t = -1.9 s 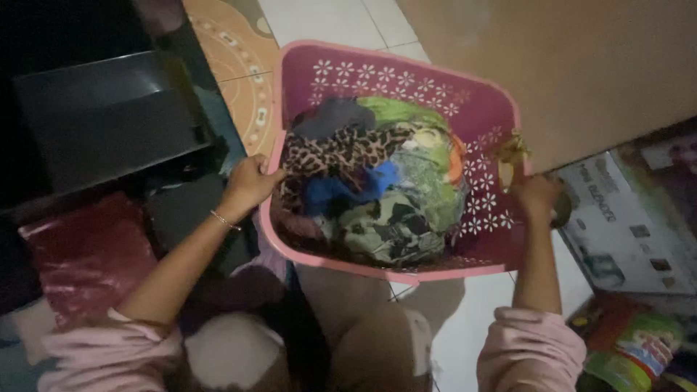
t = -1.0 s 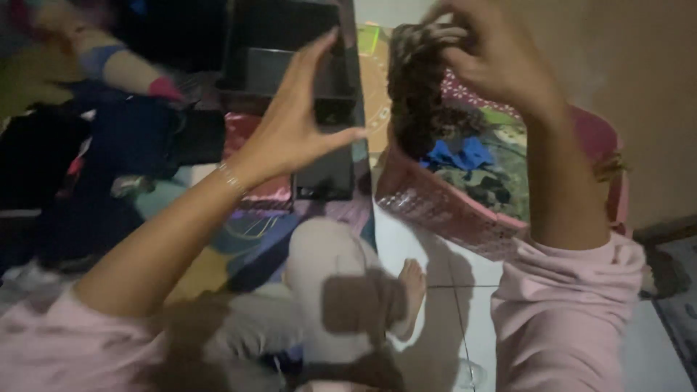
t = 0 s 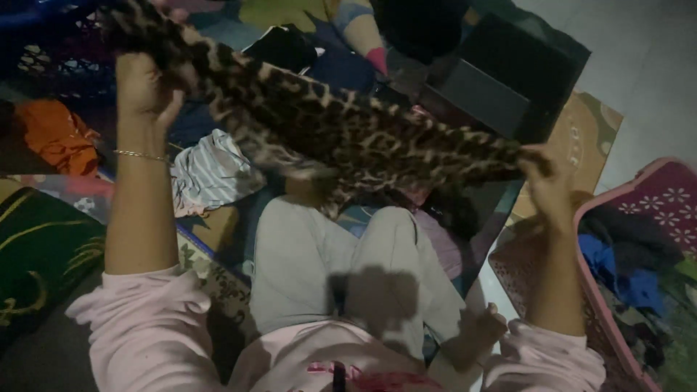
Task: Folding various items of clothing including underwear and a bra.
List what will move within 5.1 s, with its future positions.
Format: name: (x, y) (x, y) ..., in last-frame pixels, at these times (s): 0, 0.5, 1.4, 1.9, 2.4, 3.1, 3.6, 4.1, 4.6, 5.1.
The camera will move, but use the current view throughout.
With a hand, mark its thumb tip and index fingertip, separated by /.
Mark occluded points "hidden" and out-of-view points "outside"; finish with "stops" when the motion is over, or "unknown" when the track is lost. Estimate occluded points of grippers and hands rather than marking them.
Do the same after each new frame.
leopard-print cloth: (327, 133) (339, 153) (315, 235) (224, 273) (240, 209) (332, 263) (327, 263) (332, 268) (329, 270) (318, 271)
left hand: (157, 36)/(163, 18) (164, 128)/(175, 119) (302, 304)/(298, 280) (221, 321)/(222, 312) (131, 192)/(133, 198) (251, 326)/(247, 325) (261, 260)/(240, 250) (269, 237)/(245, 225) (260, 201)/(258, 201) (225, 276)/(238, 252)
right hand: (520, 161)/(520, 152) (594, 188)/(584, 182) (411, 205)/(401, 207) (294, 193)/(294, 187) (339, 164)/(343, 169) (439, 270)/(443, 275) (401, 224)/(400, 214) (393, 247)/(397, 234) (367, 223)/(369, 216) (405, 245)/(399, 236)

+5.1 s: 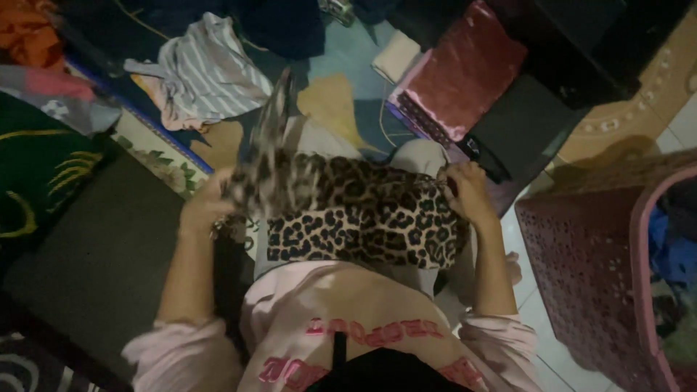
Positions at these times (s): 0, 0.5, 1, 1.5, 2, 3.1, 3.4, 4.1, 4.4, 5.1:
leopard-print cloth: (343, 207) (361, 209) (362, 209) (361, 206) (360, 204) (372, 209) (371, 210) (364, 207) (373, 206) (363, 207)
left hand: (241, 205)/(256, 179) (248, 238)/(257, 230) (267, 227)/(275, 190) (255, 227)/(273, 206) (305, 188)/(303, 175) (286, 242)/(295, 226) (284, 253)/(291, 245) (318, 155)/(324, 136) (344, 150)/(355, 137) (421, 238)/(412, 190)
right hand: (447, 189)/(443, 178) (470, 206)/(469, 188) (466, 210)/(461, 194) (471, 194)/(472, 186) (376, 191)/(387, 150) (494, 262)/(492, 251) (492, 270)/(492, 255) (375, 148)/(370, 134) (395, 240)/(395, 231) (465, 259)/(451, 266)

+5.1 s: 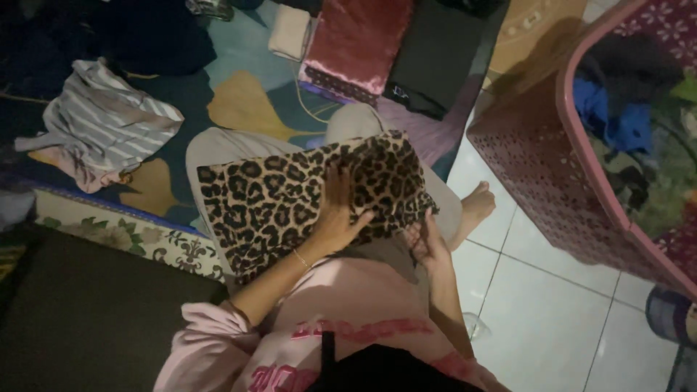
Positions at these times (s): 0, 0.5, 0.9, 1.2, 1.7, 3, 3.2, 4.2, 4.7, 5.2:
leopard-print cloth: (310, 201) (316, 198) (265, 209) (232, 213) (219, 207) (240, 200) (228, 198) (208, 203) (243, 80) (274, 2)
left hand: (372, 211)/(344, 169) (216, 182)/(170, 176) (200, 194)/(196, 198) (215, 228)/(203, 223) (204, 239)/(174, 219) (295, 248)/(264, 212) (295, 251)/(262, 212) (250, 223)/(237, 216) (267, 191)/(260, 166) (247, 166)/(215, 147)
right hand: (430, 209)/(420, 221) (416, 198)/(416, 192) (295, 238)/(291, 209) (266, 248)/(257, 235) (294, 248)/(281, 227) (312, 189)/(308, 188) (291, 195)/(284, 189) (234, 212)/(218, 178) (268, 83)/(273, 80) (302, 9)/(302, 15)

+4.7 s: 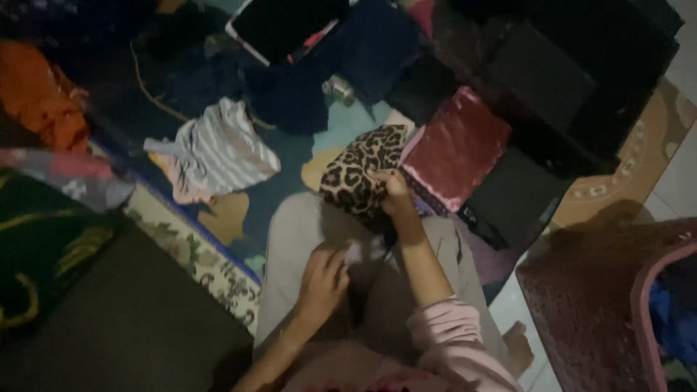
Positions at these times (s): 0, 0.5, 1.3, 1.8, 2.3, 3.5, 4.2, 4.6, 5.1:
leopard-print cloth: (362, 169) (403, 112) (435, 96) (435, 83) stops
grey and white striped underwear: (221, 150) (221, 150) (221, 150) (215, 158) (287, 224) (307, 271) (334, 169) (381, 182) (366, 229)
left hand: (344, 269)/(350, 246) (326, 232)/(308, 207) (321, 226)/(307, 212) (250, 183)/(244, 169) (263, 186)/(271, 182) (264, 241)/(269, 233) (278, 232)/(275, 225) (263, 193)/(239, 173) (221, 129)/(183, 111)
right hand: (372, 171)/(378, 171) (419, 124)/(417, 128) (445, 118)/(448, 112) (394, 172)/(396, 149) (323, 200)/(321, 165) (382, 255)/(383, 246) (444, 223)/(452, 220) (507, 207)/(485, 189) (542, 191)/(572, 190)

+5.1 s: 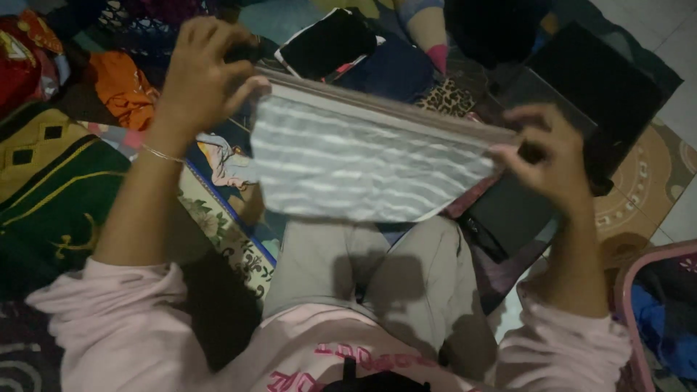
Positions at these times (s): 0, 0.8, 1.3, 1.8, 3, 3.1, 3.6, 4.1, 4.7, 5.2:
grey and white striped underwear: (359, 158) (316, 235) (316, 209) (319, 205) (323, 222) (324, 223) (321, 227) (313, 215) (302, 222) (318, 223)
left hand: (268, 93)/(244, 81) (271, 239)/(278, 222) (291, 228)/(291, 236) (286, 209)/(276, 210) (280, 247)/(294, 247) (288, 246)/(298, 245) (300, 224)/(278, 210) (264, 218)/(259, 210) (280, 225)/(274, 217) (276, 235)/(301, 211)
right hand: (493, 157)/(515, 156) (352, 284)/(342, 268) (367, 215)/(372, 222) (366, 208)/(370, 205) (383, 219)/(382, 215) (379, 214)/(380, 205) (354, 217)/(356, 221) (362, 202)/(362, 198) (341, 229)/(345, 219) (343, 232)/(343, 218)

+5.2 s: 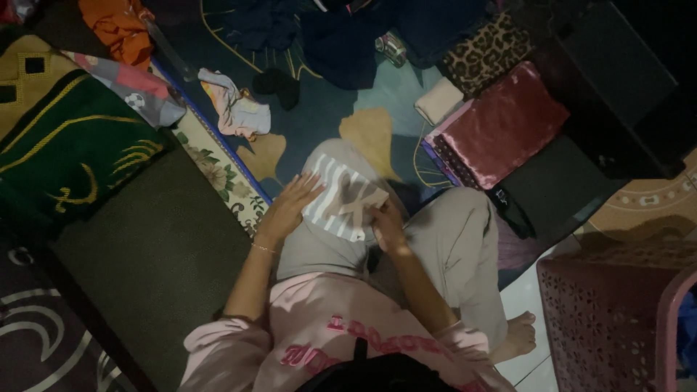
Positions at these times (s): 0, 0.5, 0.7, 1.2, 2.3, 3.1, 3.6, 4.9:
grey and white striped underwear: (343, 199) (345, 200) (345, 199) (347, 198) (322, 188) (318, 184) (334, 191) outside
left hand: (296, 206)/(325, 183) (339, 212)/(338, 176) (336, 214)/(343, 178) (327, 193)/(338, 173) (307, 208)/(325, 178) (320, 211)/(335, 183) (332, 220)/(340, 182) (239, 144)/(224, 124)
right hand: (367, 206)/(369, 190) (364, 210)/(367, 193) (359, 214)/(361, 197) (359, 213)/(360, 195) (335, 204)/(330, 192) (340, 213)/(334, 196) (339, 214)/(339, 202) outside

